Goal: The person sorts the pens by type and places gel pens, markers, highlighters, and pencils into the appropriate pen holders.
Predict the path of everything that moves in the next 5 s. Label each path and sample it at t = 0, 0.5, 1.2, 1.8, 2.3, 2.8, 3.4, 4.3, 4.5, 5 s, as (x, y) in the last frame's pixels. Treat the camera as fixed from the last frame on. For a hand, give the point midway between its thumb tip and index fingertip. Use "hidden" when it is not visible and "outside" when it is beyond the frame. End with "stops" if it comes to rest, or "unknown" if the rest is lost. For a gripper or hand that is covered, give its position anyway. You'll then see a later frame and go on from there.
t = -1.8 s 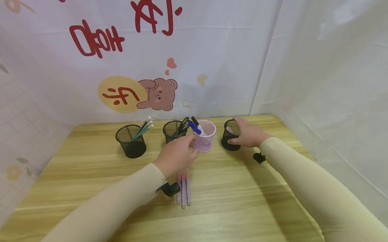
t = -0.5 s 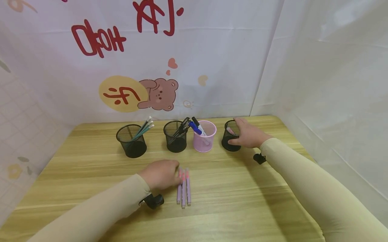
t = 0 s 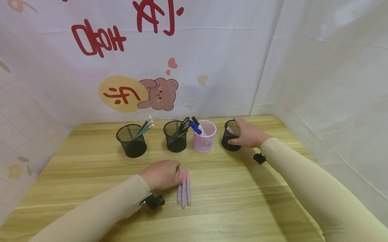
purple highlighter with pink tip: (179, 188) (178, 188) (173, 186) (173, 175) (177, 165) (183, 150) (188, 136) (198, 127) (200, 126) (208, 125)
left hand: (181, 176) (180, 175) (178, 175) (179, 162) (183, 150) (186, 137) (186, 123) (192, 118) (195, 118) (203, 119)

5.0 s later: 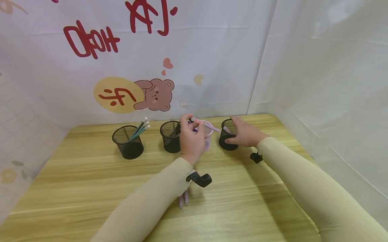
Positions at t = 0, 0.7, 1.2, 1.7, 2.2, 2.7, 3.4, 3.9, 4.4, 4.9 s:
purple highlighter with pink tip: (205, 124) (215, 126) (218, 127) (222, 128) (226, 129) (231, 126) stops
left hand: (199, 118) (209, 120) (211, 120) (215, 122) (218, 124) (219, 126) (214, 139) (200, 147) (183, 161) (180, 172)

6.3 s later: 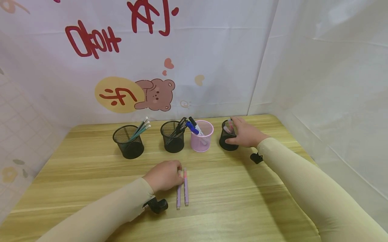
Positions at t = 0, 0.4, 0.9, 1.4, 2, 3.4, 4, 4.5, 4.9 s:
purple highlighter with pink tip: (179, 191) (179, 190) (176, 189) (176, 184) (179, 171) (194, 138) (202, 128) (209, 127) (214, 126)
left hand: (182, 177) (181, 178) (179, 177) (180, 169) (181, 155) (186, 125) (193, 121) (202, 121) (208, 120)

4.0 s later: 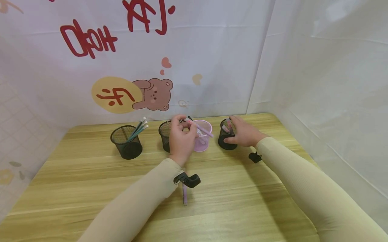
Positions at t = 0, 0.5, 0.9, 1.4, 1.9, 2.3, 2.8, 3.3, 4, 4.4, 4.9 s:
purple highlighter with pink tip: (199, 128) (208, 126) (212, 125) (216, 125) (219, 127) (221, 127) (225, 129) (227, 128) (227, 128) (227, 128) hidden
left hand: (191, 121) (200, 120) (206, 119) (210, 120) (213, 120) (215, 121) (217, 123) (219, 126) (219, 132) (216, 139) (203, 147)

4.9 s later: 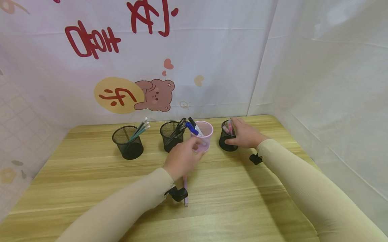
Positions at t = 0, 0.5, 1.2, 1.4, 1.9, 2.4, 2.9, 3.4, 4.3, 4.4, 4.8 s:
left hand: (205, 148) (191, 156) (185, 171) (185, 173) (187, 178) (186, 180) (186, 179) (185, 178) (185, 179) (185, 177) (187, 171)

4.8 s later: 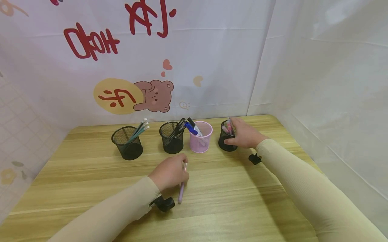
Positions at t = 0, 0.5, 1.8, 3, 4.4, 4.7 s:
purple highlighter with pink tip: (182, 184) (186, 176) (197, 144) (210, 127) (216, 127) (218, 128)
left hand: (186, 171) (189, 161) (194, 134) (201, 121) (210, 122) (212, 122)

